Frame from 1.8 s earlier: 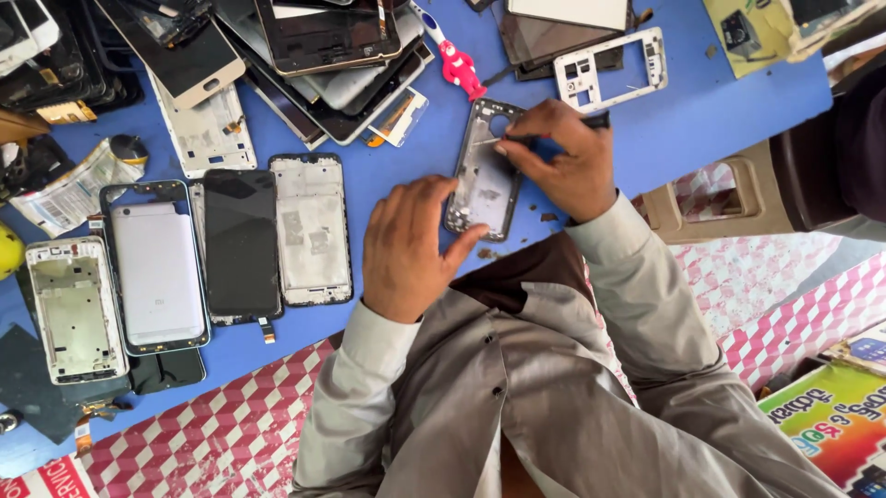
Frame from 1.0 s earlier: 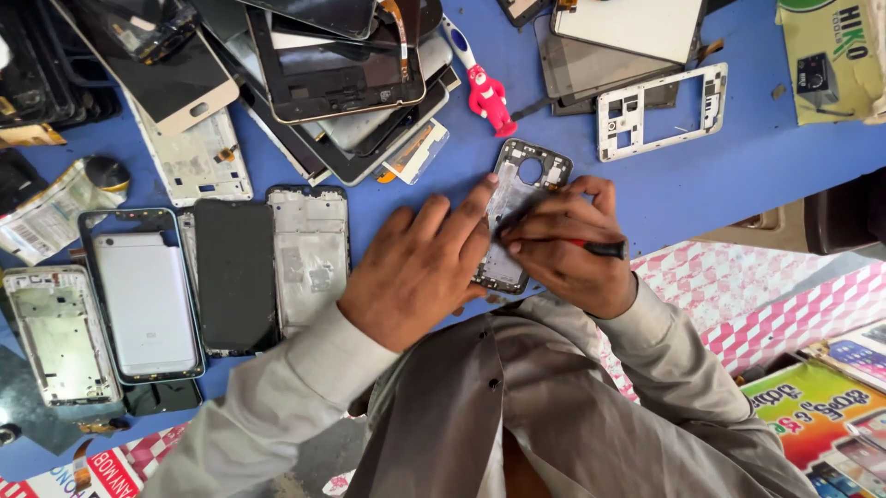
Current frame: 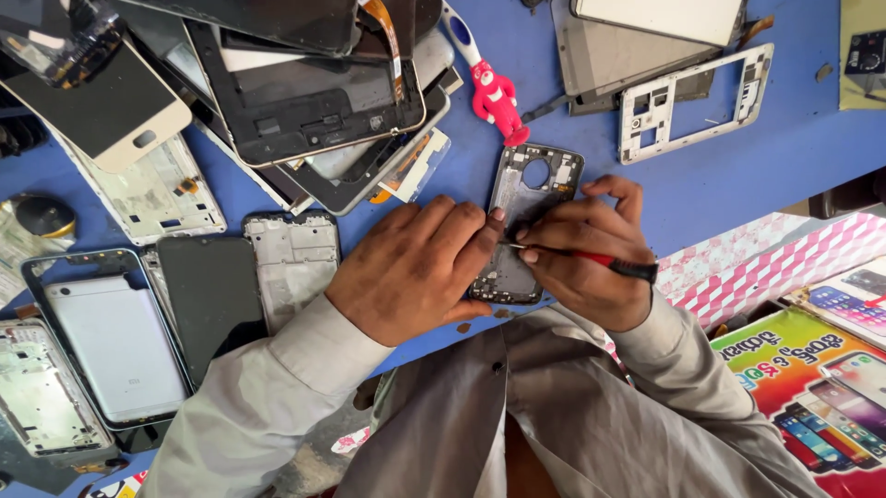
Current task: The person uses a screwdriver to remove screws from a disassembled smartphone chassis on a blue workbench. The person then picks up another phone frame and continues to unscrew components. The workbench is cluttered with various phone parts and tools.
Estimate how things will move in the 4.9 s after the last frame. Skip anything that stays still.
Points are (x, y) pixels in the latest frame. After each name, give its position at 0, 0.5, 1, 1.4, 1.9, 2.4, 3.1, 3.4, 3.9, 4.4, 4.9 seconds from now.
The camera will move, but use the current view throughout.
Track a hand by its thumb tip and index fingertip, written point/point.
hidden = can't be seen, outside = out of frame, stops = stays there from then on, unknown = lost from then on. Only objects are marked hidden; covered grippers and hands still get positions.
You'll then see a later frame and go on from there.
red and black screwdriver: (581, 257) (582, 256) (579, 266) (583, 257) (574, 268) (577, 263) (578, 266) (573, 278) (573, 275) (577, 268) (575, 266)
right hand: (518, 250)/(533, 258) (518, 254)/(531, 263) (515, 266)/(534, 276) (519, 253)/(538, 262) (511, 269)/(531, 280) (518, 260)/(530, 271) (517, 260)/(530, 271) (512, 280)/(530, 292) (520, 270)/(531, 282) (521, 263)/(532, 271) (520, 258)/(533, 270)

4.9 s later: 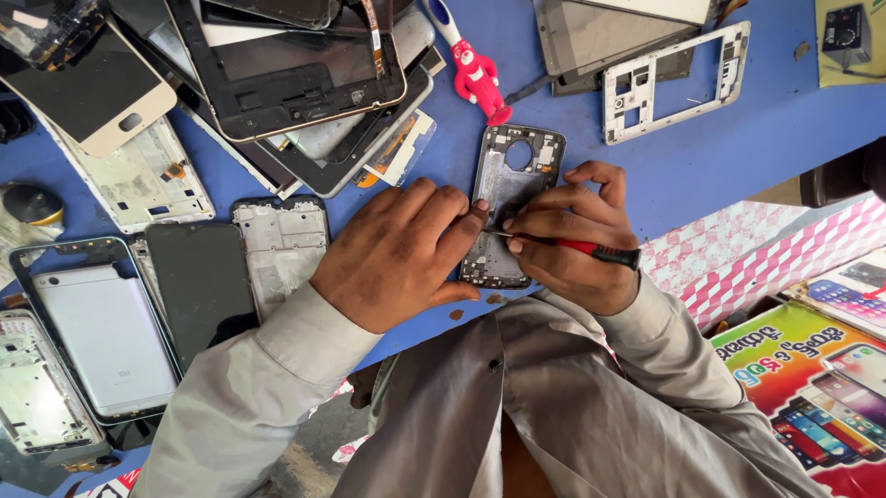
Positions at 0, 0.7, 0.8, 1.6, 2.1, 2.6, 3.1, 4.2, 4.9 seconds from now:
right hand: (509, 239)/(521, 248) (505, 243)/(518, 249) (502, 257)/(518, 265) (509, 237)/(520, 246) (508, 243)/(518, 249) (500, 253)/(518, 261) (512, 245)/(522, 253) (502, 264)/(516, 267) (502, 263)/(512, 266)

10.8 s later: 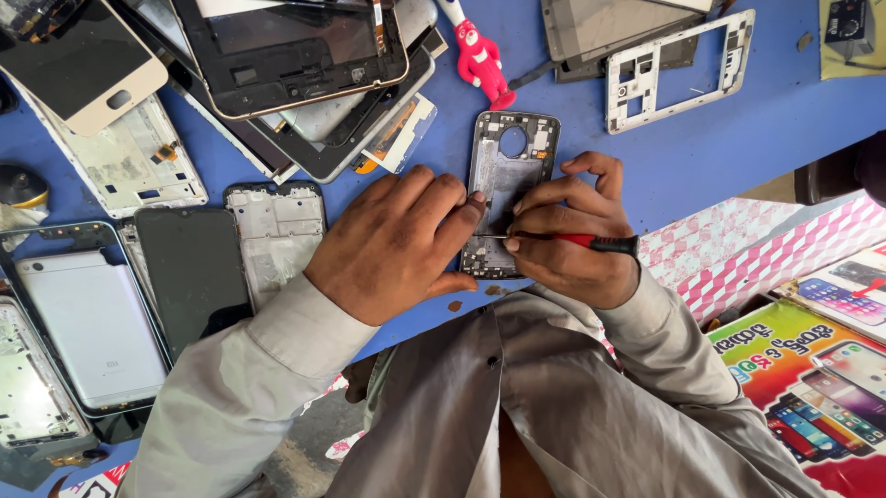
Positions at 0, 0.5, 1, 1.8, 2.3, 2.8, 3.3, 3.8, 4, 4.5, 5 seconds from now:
right hand: (503, 246)/(518, 249) (500, 251)/(520, 259) (497, 262)/(517, 261) (507, 245)/(521, 250) (509, 236)/(525, 243) (509, 235)/(525, 242) (508, 228)/(529, 237) (512, 238)/(526, 247) (511, 242)/(523, 244) (508, 243)/(522, 252) (505, 261)/(519, 259)

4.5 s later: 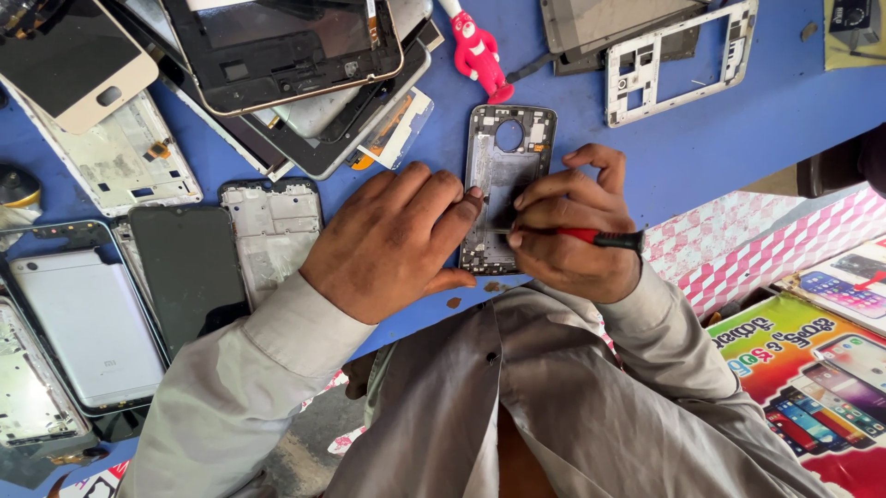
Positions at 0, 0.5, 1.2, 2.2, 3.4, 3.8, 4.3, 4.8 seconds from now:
right hand: (506, 240)/(520, 248) (503, 258)/(517, 256) (504, 253)/(518, 254) (511, 235)/(526, 245) (513, 217)/(537, 232) (506, 234)/(522, 242) (508, 224)/(530, 235) (506, 228)/(531, 242)

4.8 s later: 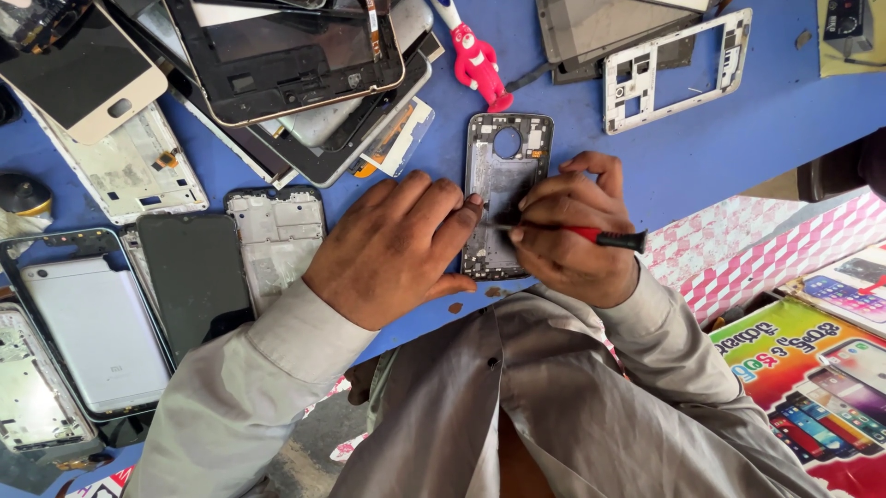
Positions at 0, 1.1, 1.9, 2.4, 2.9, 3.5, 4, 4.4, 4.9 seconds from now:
right hand: (505, 232)/(531, 245) (501, 232)/(515, 236) (520, 217)/(529, 226) (514, 233)/(524, 240) (516, 226)/(526, 235) (515, 225)/(525, 236) (509, 233)/(517, 242) stops

